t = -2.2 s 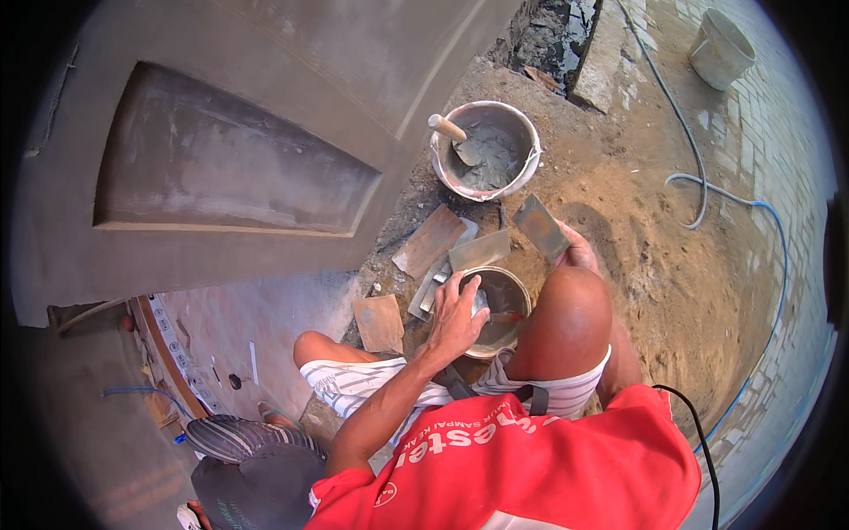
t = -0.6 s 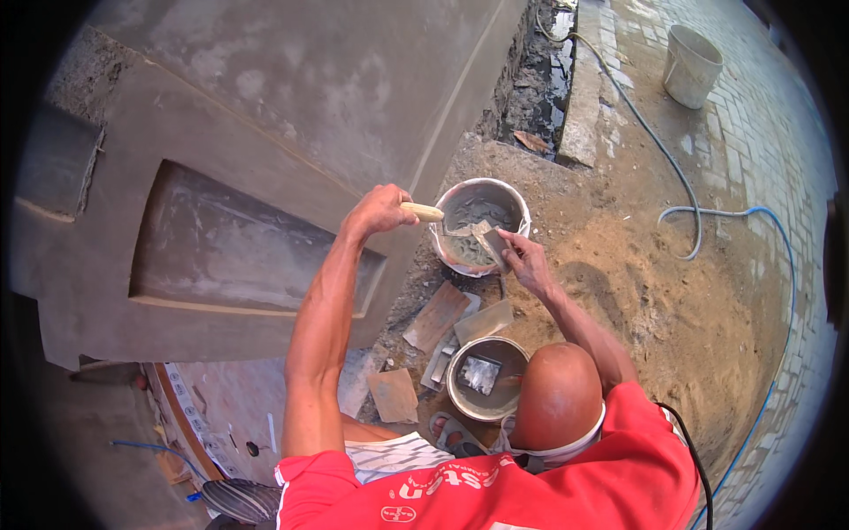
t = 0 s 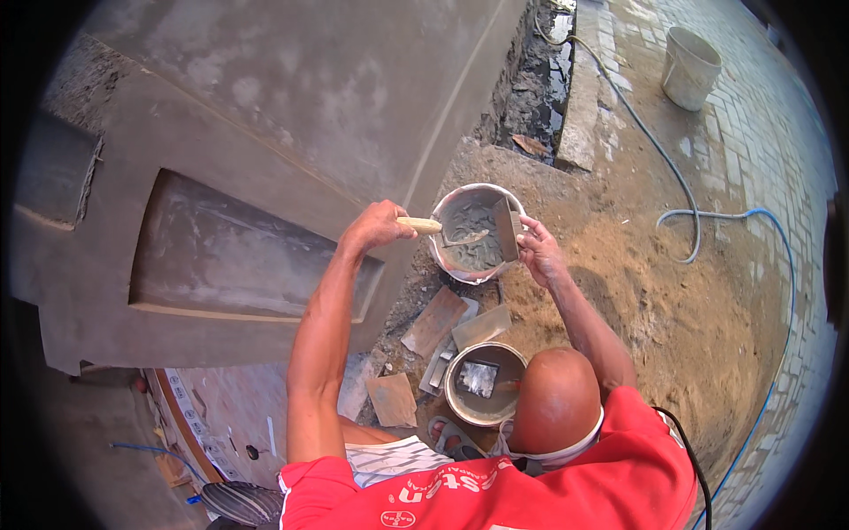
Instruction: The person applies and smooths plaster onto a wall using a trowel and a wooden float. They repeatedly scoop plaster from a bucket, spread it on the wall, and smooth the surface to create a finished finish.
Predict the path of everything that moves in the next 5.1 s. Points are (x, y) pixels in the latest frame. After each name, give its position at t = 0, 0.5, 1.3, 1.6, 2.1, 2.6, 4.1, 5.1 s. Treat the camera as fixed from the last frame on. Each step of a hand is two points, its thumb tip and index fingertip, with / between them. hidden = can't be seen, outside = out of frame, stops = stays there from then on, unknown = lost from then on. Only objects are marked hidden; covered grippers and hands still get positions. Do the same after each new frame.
small rectangular plastering float: (507, 229) (496, 258) (495, 240) (505, 274) (493, 234) (522, 267) (179, 154) (158, 163)
trowel with pale wooden handle: (442, 233) (448, 233) (455, 227) (453, 225) (456, 229) (458, 240) (453, 270) (453, 270)
left hand: (412, 236)/(405, 226) (417, 231)/(410, 223) (424, 230)/(417, 224) (422, 230)/(415, 226) (426, 234)/(417, 228) (445, 244)/(437, 234) (361, 338)/(354, 325) (358, 337)/(351, 326)
right hand: (519, 237)/(518, 219) (509, 269)/(503, 249) (507, 251)/(505, 230) (518, 275)/(512, 257) (506, 246)/(505, 225) (536, 271)/(530, 254) (205, 163)/(178, 123) (178, 161)/(147, 134)

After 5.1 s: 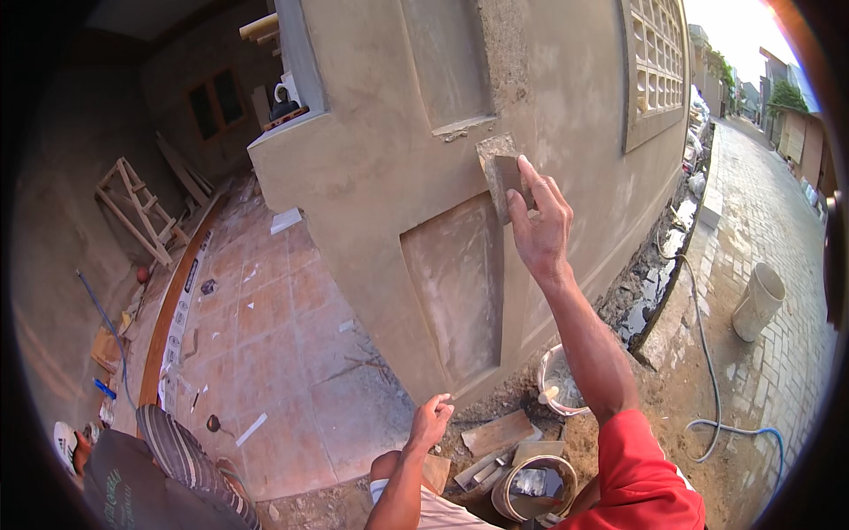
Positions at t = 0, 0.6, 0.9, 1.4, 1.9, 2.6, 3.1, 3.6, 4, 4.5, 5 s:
small rectangular plastering float: (504, 179) (495, 159) (484, 192) (472, 197) (470, 203) (483, 187) (492, 181) (529, 176) (512, 156) (442, 214) (486, 169)
right hand: (517, 194)/(520, 157) (509, 181)/(515, 141) (502, 206)/(506, 167) (489, 212)/(494, 172) (486, 218)/(493, 181) (491, 205)/(500, 168) (502, 205)/(510, 165) (531, 188)/(545, 157) (519, 161)/(532, 139) (464, 218)/(476, 181) (496, 178)/(511, 153)

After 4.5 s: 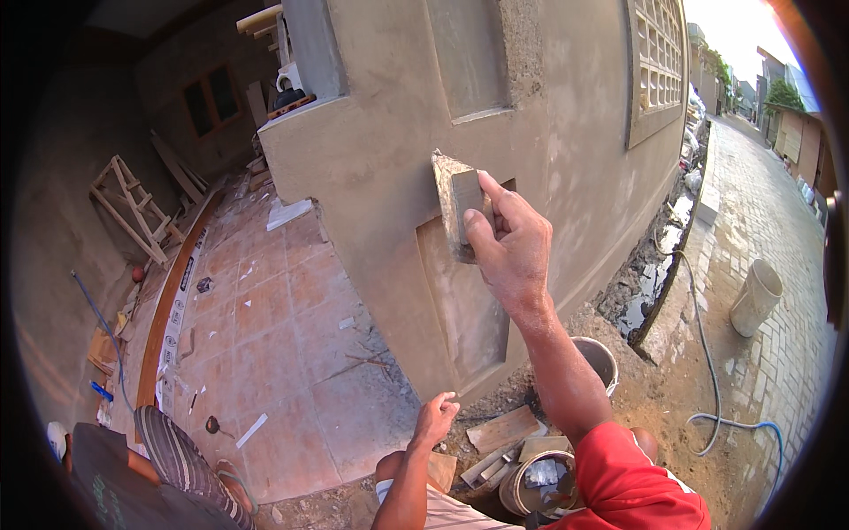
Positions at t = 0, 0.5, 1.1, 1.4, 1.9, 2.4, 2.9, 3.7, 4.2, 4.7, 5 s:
small rectangular plastering float: (459, 205) (502, 160) (541, 159) (537, 144) (544, 161) (541, 164) (539, 159) (536, 167) (540, 155) (535, 145) (518, 187)
right hand: (482, 209)/(494, 172) (514, 169)/(528, 144) (552, 174)/(561, 143) (547, 159)/(556, 128) (552, 172)/(562, 142) (551, 177)/(558, 146) (550, 174)/(558, 141) (553, 175)/(556, 143) (551, 168)/(559, 136) (543, 163)/(551, 130) (538, 192)/(543, 156)

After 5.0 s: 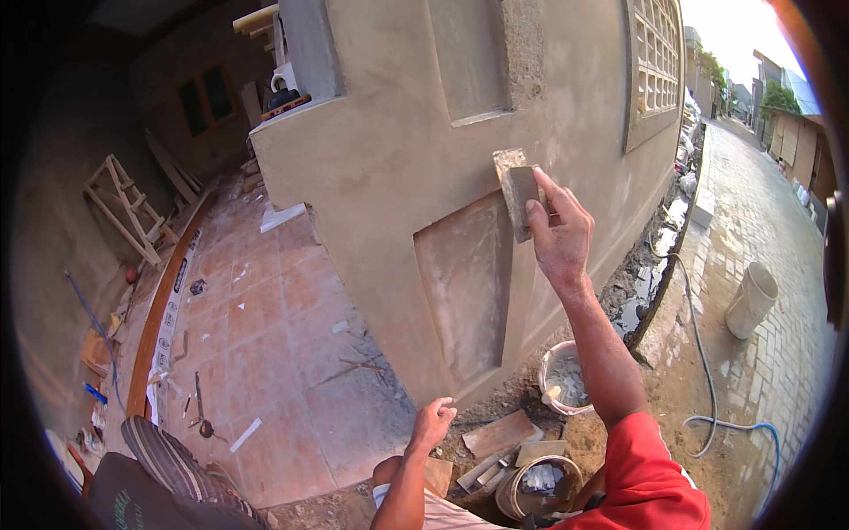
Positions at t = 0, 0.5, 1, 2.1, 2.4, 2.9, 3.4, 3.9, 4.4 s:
small rectangular plastering float: (517, 193) (510, 184) (496, 172) (503, 203) (511, 174) (533, 149) (539, 153) (452, 215) (449, 215)
right hand: (538, 199)/(543, 162) (525, 194)/(533, 158) (509, 190)/(515, 151) (529, 212)/(527, 177) (532, 196)/(532, 161) (547, 156)/(555, 134) (545, 169)/(555, 144) (488, 214)/(499, 176) (478, 221)/(482, 185)

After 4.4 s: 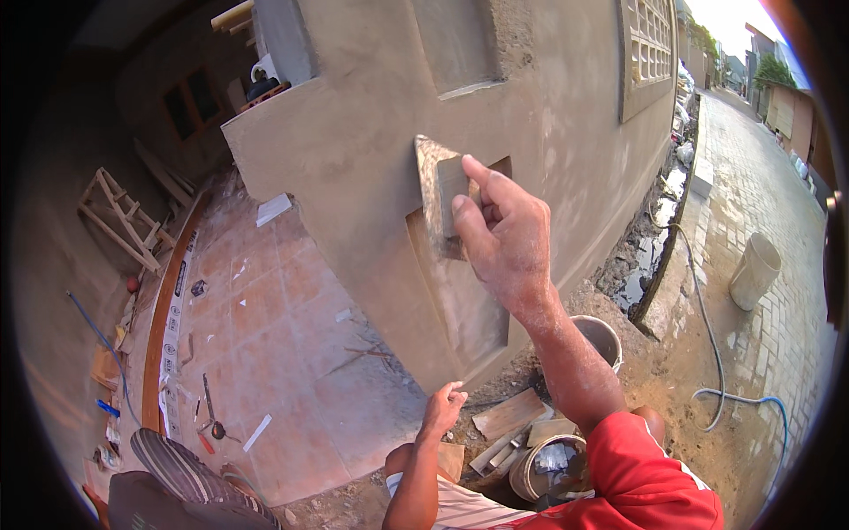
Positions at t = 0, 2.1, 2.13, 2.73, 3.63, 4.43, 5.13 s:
small rectangular plastering float: (443, 193) (547, 132) (549, 122) (543, 109) (553, 118) (541, 157) (522, 151)
right hand: (474, 198)/(476, 160) (565, 143)/(562, 110) (568, 131)/(566, 99) (567, 119)/(562, 90) (569, 126)/(570, 101) (554, 165)/(563, 140) (540, 160)/(547, 130)

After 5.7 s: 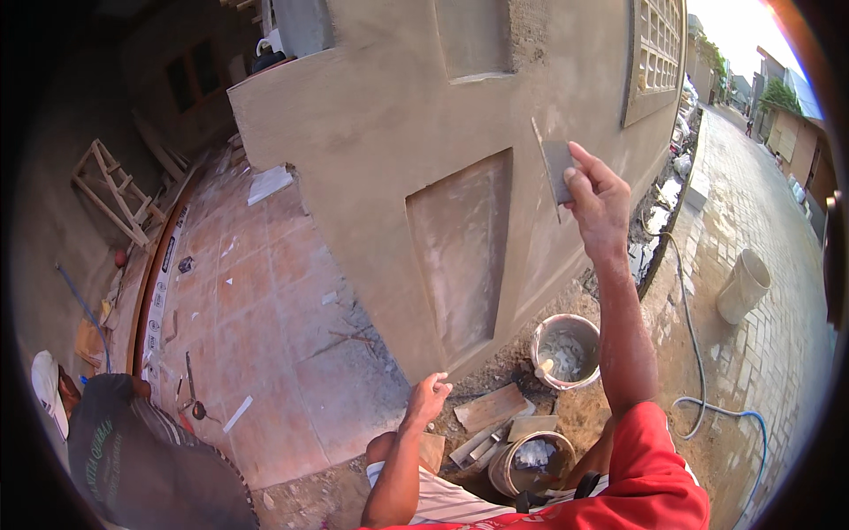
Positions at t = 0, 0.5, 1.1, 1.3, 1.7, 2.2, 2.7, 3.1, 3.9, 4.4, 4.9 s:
small rectangular plastering float: (553, 170) (526, 189) (519, 278) (523, 291) (532, 267) (472, 163) (447, 147) (462, 158) (453, 150) (455, 153) (447, 158)
left hand: (448, 386)/(443, 375) (448, 388)/(443, 378) (413, 375)/(409, 358) (404, 365)/(397, 343) (410, 351)/(409, 326) (497, 403)/(500, 383) (469, 406)/(466, 388) (465, 406)/(462, 388) (472, 393)/(469, 377) stops
right hand: (569, 168)/(569, 147) (549, 188)/(546, 163) (557, 282)/(518, 257) (556, 301)/(529, 261) (536, 294)/(547, 258) (498, 175)/(484, 155) (475, 155)/(456, 141) (486, 168)/(468, 150) (488, 159)/(461, 144) (484, 162)/(459, 148) (476, 168)/(450, 157)

